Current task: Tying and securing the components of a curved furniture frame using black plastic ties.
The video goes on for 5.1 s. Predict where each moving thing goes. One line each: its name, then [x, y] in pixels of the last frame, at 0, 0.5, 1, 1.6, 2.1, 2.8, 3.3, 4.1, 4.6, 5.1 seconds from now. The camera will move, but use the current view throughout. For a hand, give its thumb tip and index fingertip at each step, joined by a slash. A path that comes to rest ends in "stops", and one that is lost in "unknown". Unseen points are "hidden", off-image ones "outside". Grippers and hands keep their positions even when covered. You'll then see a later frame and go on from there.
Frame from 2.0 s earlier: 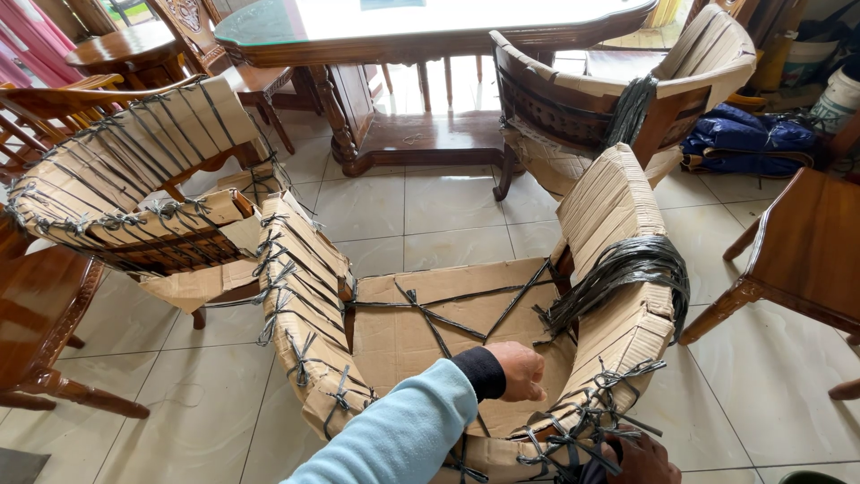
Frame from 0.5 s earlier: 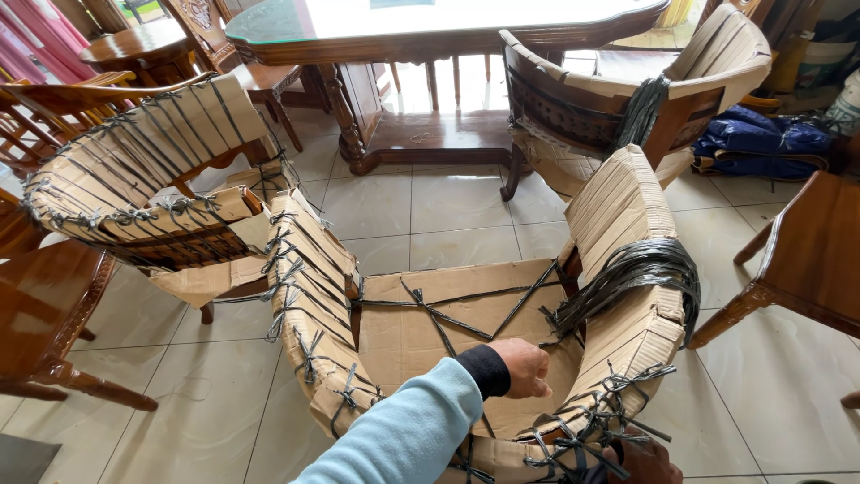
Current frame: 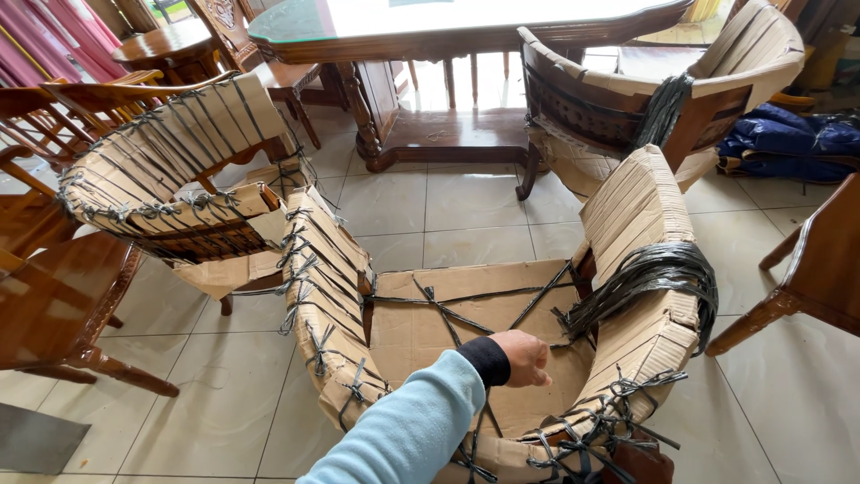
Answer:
black plastic tie strip: hidden hidden hidden hidden hidden [546, 253] [568, 236] [511, 261] [449, 287] [478, 271]
left hand: [547, 382]/[539, 369] [539, 365]/[529, 359] [544, 298]/[534, 313] [539, 303]/[531, 313] [541, 307]/[531, 315] [488, 252]/[486, 273] [415, 227]/[419, 249] [498, 260]/[495, 284] [400, 225]/[413, 235] [473, 270]/[473, 282]

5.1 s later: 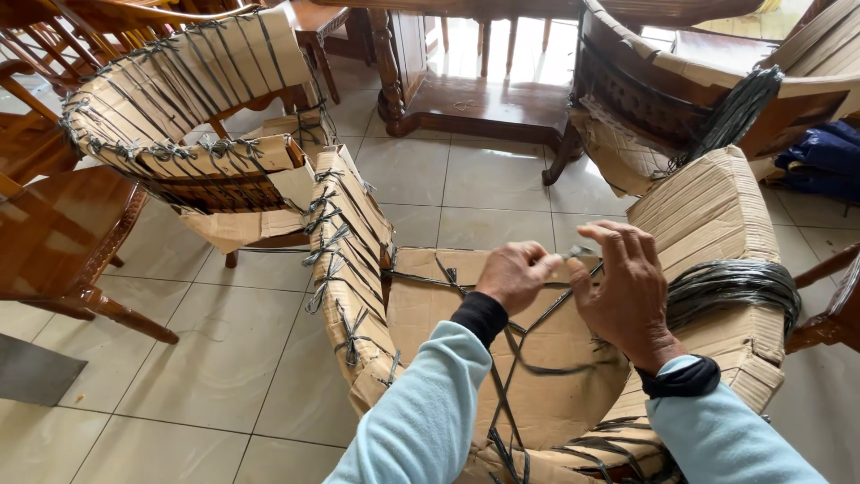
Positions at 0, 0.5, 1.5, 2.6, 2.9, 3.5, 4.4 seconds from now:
black plastic tie strip: [564, 259] [579, 245] [535, 256] [561, 265] [551, 253] [533, 237] [503, 329]
left hand: [554, 257]/[550, 270] [561, 246]/[553, 257] [491, 218]/[446, 200] [581, 267]/[565, 272] [534, 237]/[531, 256] [483, 224]/[476, 235] [563, 257]/[561, 274]
right hand: [575, 265]/[577, 231] [617, 236]/[602, 256] [563, 252]/[558, 280] [563, 263]/[563, 278] [576, 256]/[570, 269] [590, 250]/[586, 265] [563, 260]/[558, 263]

